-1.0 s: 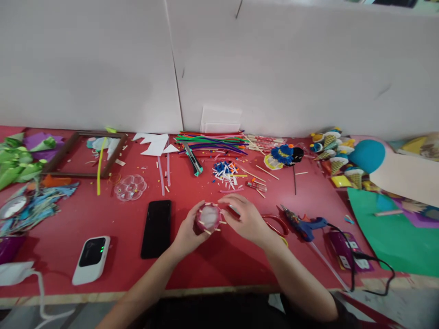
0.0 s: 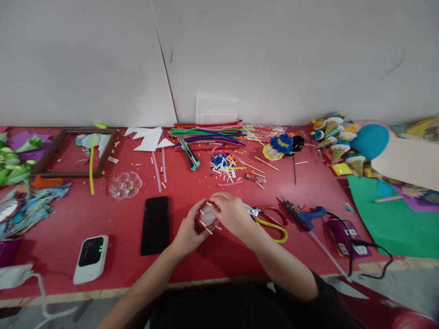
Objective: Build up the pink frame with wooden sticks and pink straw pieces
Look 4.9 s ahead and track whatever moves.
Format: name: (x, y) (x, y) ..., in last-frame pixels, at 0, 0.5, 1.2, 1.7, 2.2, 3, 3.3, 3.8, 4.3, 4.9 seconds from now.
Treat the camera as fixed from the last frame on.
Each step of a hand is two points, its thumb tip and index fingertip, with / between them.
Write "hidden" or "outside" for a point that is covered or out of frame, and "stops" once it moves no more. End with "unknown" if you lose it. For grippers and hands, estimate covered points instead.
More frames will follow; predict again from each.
round pink frame with wooden sticks: (208, 215) (207, 210) (204, 210) (207, 209) (200, 203) (201, 201) (199, 201) (199, 201) (194, 198) (190, 197)
scissors with yellow and red handles: (265, 218) (265, 218) (265, 218) (265, 218) (265, 218) (265, 218) (265, 218) (265, 218) (253, 212) (237, 210)
left hand: (212, 227)/(205, 201) (208, 219)/(196, 197) (197, 223)/(199, 198) (198, 209)/(201, 204) (190, 205)/(193, 201) (202, 215)/(195, 198) (201, 214)/(194, 198) (202, 214)/(194, 198) (194, 206)/(188, 196) (188, 205)/(183, 196)
right hand: (212, 206)/(208, 207) (213, 203)/(208, 197) (212, 200)/(211, 198) (214, 200)/(216, 195) (213, 208)/(215, 196) (213, 208)/(216, 197) (208, 213)/(214, 197) (205, 216)/(210, 201) (240, 210)/(238, 204) (238, 212)/(230, 205)

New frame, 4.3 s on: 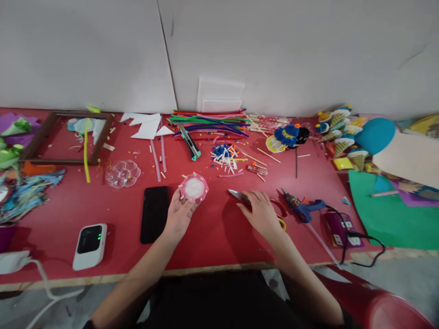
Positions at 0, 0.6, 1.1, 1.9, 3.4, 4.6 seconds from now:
round pink frame with wooden sticks: (194, 188) (190, 188) (199, 195) (208, 205) (196, 196) (196, 193)
scissors with yellow and red handles: (254, 203) (239, 201) (290, 167) (289, 171) stops
shorter pink straw piece: (231, 175) (231, 175) (231, 175) (231, 175) (222, 188) (221, 240)
left hand: (194, 197)/(188, 186) (188, 196)/(183, 187) (200, 203)/(192, 188) (207, 215)/(199, 193) (207, 208)/(184, 190) (204, 225)/(220, 218)
right hand: (239, 201)/(238, 195) (239, 203)/(231, 196) (274, 161)/(266, 158) (255, 139)/(249, 136) (229, 185)/(228, 187) (226, 210)/(216, 209)

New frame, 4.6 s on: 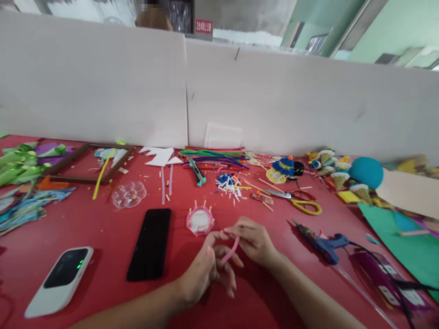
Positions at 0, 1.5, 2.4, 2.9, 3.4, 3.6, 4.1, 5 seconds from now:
shorter pink straw piece: (230, 251) (220, 265) (228, 223) (226, 238) (248, 243) (257, 243) (231, 237) (236, 244)
longer pink straw piece: (228, 254) (219, 269) (231, 220) (237, 253) stops
left hand: (210, 244)/(227, 243) (228, 241)/(224, 243) (225, 234)/(221, 242) (226, 240)/(225, 246) (229, 240)/(227, 239) (227, 239)/(226, 245) (231, 241)/(217, 268) (236, 251)/(217, 274)
right hand: (235, 233)/(223, 230) (227, 244)/(211, 235) (237, 218)/(238, 205) (238, 219)/(236, 216) (243, 222)/(243, 231) (244, 220)/(248, 230) (235, 245)/(228, 240) (233, 251)/(230, 256)

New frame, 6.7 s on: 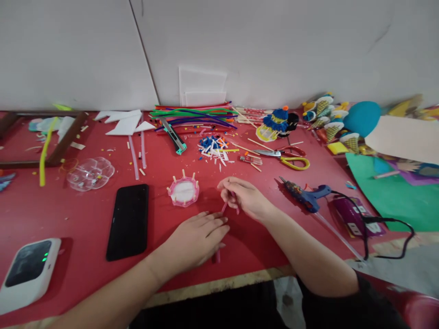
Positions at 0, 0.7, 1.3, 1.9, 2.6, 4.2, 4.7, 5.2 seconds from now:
round pink frame with wooden sticks: (183, 191) (183, 191) (192, 191) (207, 198) (203, 199) stops
scissors with yellow and red handles: (285, 156) (285, 156) (285, 156) (285, 156) (285, 156) (285, 156) (286, 156) (281, 193)
shorter pink straw piece: (229, 197) (238, 180) (222, 182) (216, 187) (207, 204) (198, 213) (199, 213) (201, 211)
left hand: (223, 244)/(230, 232) (206, 211)/(200, 197) (197, 203)/(198, 203) (209, 215)/(211, 213) (204, 210)/(203, 213) (198, 217)/(197, 219) stops
right hand: (223, 182)/(221, 190) (251, 164)/(244, 165) (235, 177)/(237, 174) (228, 188)/(234, 187) (222, 199)/(217, 199) (283, 159)/(278, 158) (290, 160)/(290, 155) unknown

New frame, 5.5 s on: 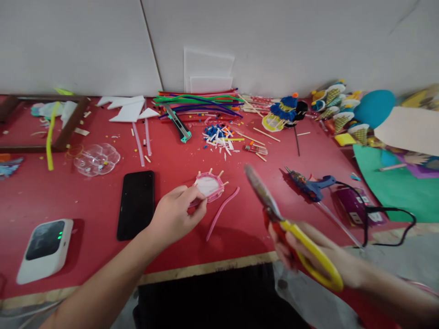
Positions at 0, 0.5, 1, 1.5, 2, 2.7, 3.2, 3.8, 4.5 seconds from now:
round pink frame with wooden sticks: (209, 186) (209, 186) (209, 186) (209, 186) (209, 187) (192, 168) stops
scissors with yellow and red handles: (281, 226) (254, 254) (246, 249) (245, 253) (276, 242) (258, 253) (249, 240) (243, 234) (261, 187)
shorter pink straw piece: (206, 198) (206, 200) (207, 201) (207, 202) (250, 189) (215, 207) (212, 196) (208, 199) (208, 192)
left hand: (201, 202)/(201, 205) (201, 204)/(202, 206) (202, 205)/(203, 207) (205, 206)/(205, 205) (209, 205)/(205, 175) (202, 196)/(203, 202) (204, 207)/(206, 212) (200, 210)/(201, 215) (200, 195)/(198, 195)
right hand: (280, 238)/(282, 252) (252, 261)/(253, 285) (245, 258)/(248, 280) (245, 265)/(249, 285) (287, 259)/(278, 275) (250, 266)/(266, 272) (241, 255)/(261, 261) (236, 248)/(264, 258) (265, 196)/(272, 198)

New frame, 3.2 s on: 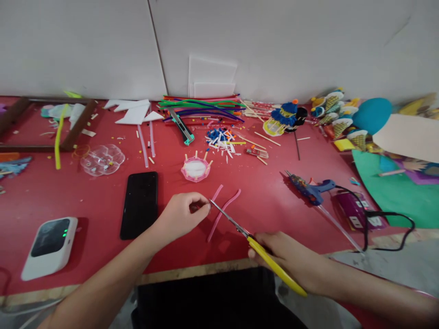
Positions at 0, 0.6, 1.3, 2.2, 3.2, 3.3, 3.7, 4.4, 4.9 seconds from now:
scissors with yellow and red handles: (251, 239) (245, 233) (262, 189) stops
shorter pink straw piece: (214, 196) (210, 200) (211, 193) (210, 187) (212, 189) (213, 190) (213, 190) (212, 191) (211, 193)
left hand: (206, 207)/(208, 213) (202, 210)/(203, 216) (203, 196)/(201, 196) (206, 191)/(206, 189) (208, 194)/(206, 190) (206, 193)/(207, 192) (204, 192)/(206, 195) (203, 200)/(205, 197) (202, 199)/(208, 198)
right hand: (243, 255)/(262, 262) (238, 248)/(265, 259) (266, 198)/(273, 200) (217, 186)/(216, 189) (221, 188)/(221, 192) (222, 189)/(221, 193) (222, 190)/(220, 190) (218, 189)/(215, 191) (217, 193)/(211, 197)

